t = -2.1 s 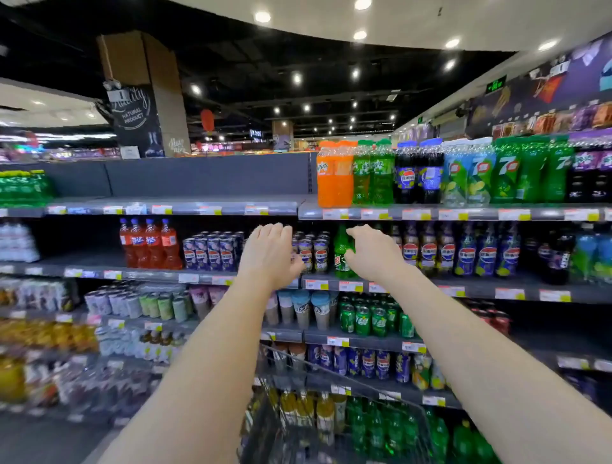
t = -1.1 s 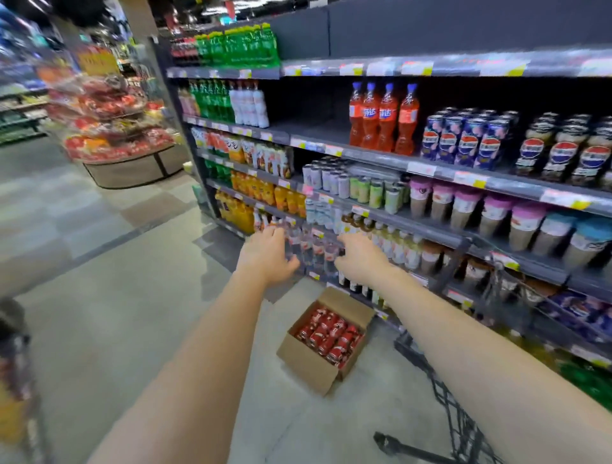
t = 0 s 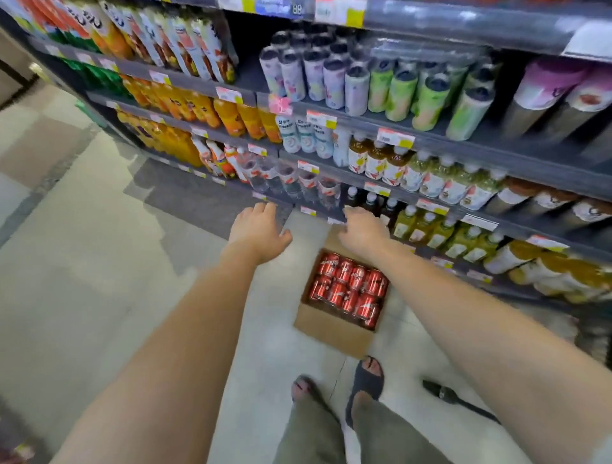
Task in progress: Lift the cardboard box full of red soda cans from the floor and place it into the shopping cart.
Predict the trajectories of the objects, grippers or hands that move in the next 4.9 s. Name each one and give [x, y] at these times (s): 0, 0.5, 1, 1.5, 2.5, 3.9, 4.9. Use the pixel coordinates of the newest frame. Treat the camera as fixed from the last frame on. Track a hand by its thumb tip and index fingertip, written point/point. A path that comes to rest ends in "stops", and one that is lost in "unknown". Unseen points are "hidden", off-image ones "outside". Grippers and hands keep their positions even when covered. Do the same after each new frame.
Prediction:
open cardboard box: [344, 295] [344, 295] [344, 295] [350, 290] [347, 300] [329, 426] outside
red soda can: [376, 283] [376, 283] [376, 283] [375, 283] [376, 288] [408, 456] outside
red soda can: [358, 277] [358, 277] [358, 277] [357, 278] [356, 283] [357, 412] outside
red soda can: [365, 307] [365, 307] [365, 307] [367, 308] [369, 319] outside outside
red soda can: [350, 300] [350, 300] [350, 300] [350, 301] [347, 312] outside outside
left hand: [288, 230]/[271, 208] [315, 228]/[308, 217] [317, 263]/[312, 256] [316, 272]/[314, 262] [304, 276]/[307, 265] [240, 355]/[252, 328] outside
right hand: [342, 230]/[343, 218] [375, 261]/[384, 257] [380, 290]/[386, 289] [380, 299]/[394, 292] [388, 309]/[396, 299] outside outside

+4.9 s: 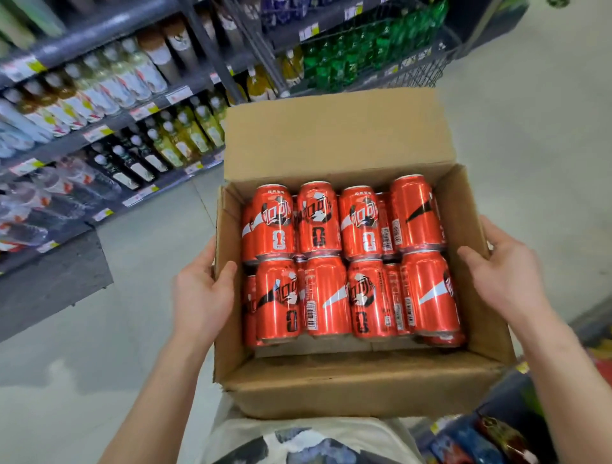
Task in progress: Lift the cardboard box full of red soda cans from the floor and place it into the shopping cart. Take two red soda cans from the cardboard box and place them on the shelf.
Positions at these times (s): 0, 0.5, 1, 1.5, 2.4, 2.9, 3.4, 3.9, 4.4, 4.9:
open cardboard box: [352, 266] [421, 170] [440, 77] [445, 12] outside [361, 17] [354, 66] [351, 84] stops
red soda can: [416, 214] [485, 129] [489, 35] outside outside outside [369, 43] [365, 64] [365, 53] [364, 61]
red soda can: [361, 223] [430, 133] [443, 46] outside outside [357, 1] [350, 51] [348, 71] [348, 55] [348, 69]
red soda can: [430, 293] [498, 201] [515, 93] [511, 6] outside [403, 14] [388, 63] [384, 82] stops
red soda can: [371, 298] [436, 209] [457, 118] [464, 43] [397, 6] [379, 43] [369, 87] [365, 105] stops
left hand: [230, 263]/[225, 231] [305, 158]/[298, 132] [334, 92]/[323, 71] [356, 42]/[344, 25] outside [306, 33]/[297, 26] [308, 79]/[298, 76] [309, 105]/[298, 101] [340, 53]/[328, 57] [359, 67]/[330, 73]
right hand: [461, 249]/[466, 213] [530, 154]/[536, 121] [533, 52]/[536, 19] outside outside outside [390, 44]/[388, 34] [387, 59]/[384, 49] [361, 48]/[365, 43] [356, 67]/[367, 58]

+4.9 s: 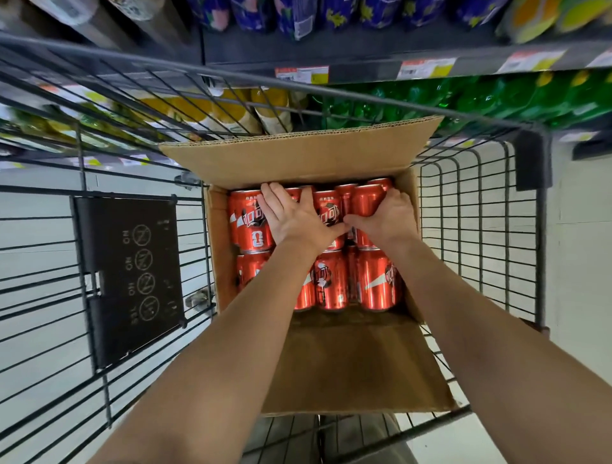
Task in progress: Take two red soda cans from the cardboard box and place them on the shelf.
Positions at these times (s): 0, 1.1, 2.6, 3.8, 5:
red soda can: [368, 212] [421, 217] hidden hidden outside
red soda can: [328, 218] [305, 226] hidden hidden outside
left hand: [350, 222]/[303, 187] [334, 245]/[294, 161] unknown
right hand: [346, 218]/[386, 196] [378, 238]/[433, 162] unknown

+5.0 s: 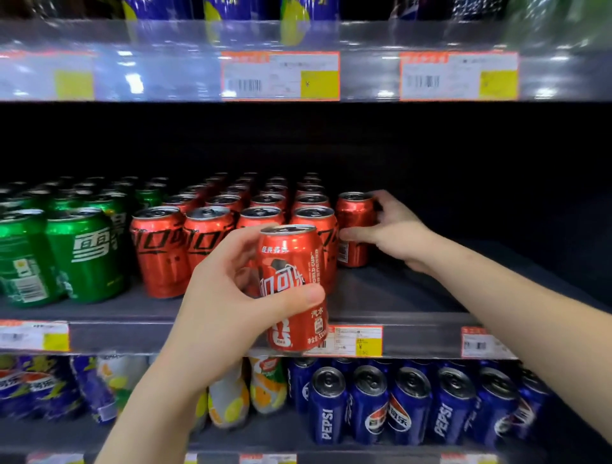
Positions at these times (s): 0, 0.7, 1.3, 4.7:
red soda can: [355, 229] [346, 205] [343, 198] hidden
red soda can: [292, 287] [295, 287] [289, 287] [344, 206]
left hand: [330, 304]/[289, 236] [326, 307]/[292, 214] [319, 307]/[293, 216] [318, 274]/[324, 209]
right hand: [340, 236]/[356, 197] [335, 210]/[360, 187] [331, 207]/[346, 188] [357, 215]/[368, 192]

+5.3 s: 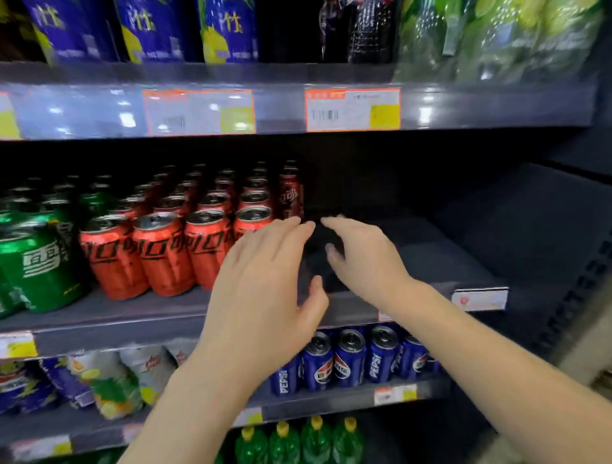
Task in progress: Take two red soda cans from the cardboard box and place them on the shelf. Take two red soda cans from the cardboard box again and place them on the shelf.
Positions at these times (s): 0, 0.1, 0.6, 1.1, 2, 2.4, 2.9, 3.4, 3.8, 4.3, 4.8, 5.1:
left hand: [315, 281]/[307, 228] [303, 274]/[297, 224] unknown
right hand: [330, 245]/[323, 216] [330, 256]/[324, 224] [208, 140]/[218, 62] unknown

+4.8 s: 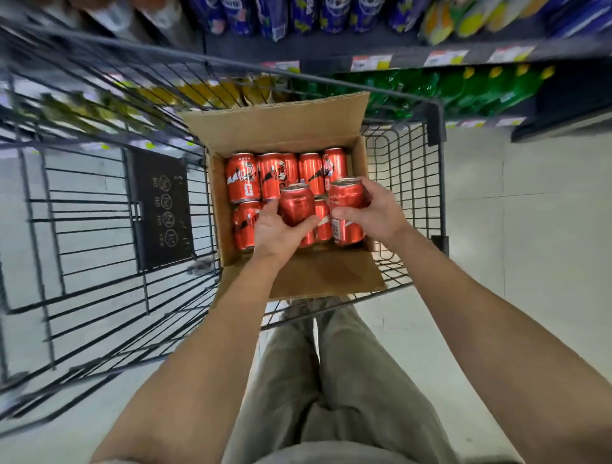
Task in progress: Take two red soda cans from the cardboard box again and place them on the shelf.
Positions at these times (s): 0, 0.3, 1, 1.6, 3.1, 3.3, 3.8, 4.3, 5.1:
red soda can: [347, 210] [365, 205] outside hidden outside outside outside outside hidden
red soda can: [297, 214] [296, 204] outside outside outside outside outside outside outside
left hand: [318, 218]/[289, 202] [315, 222]/[284, 186] outside unknown
right hand: [332, 216]/[342, 189] [349, 216]/[368, 175] outside unknown

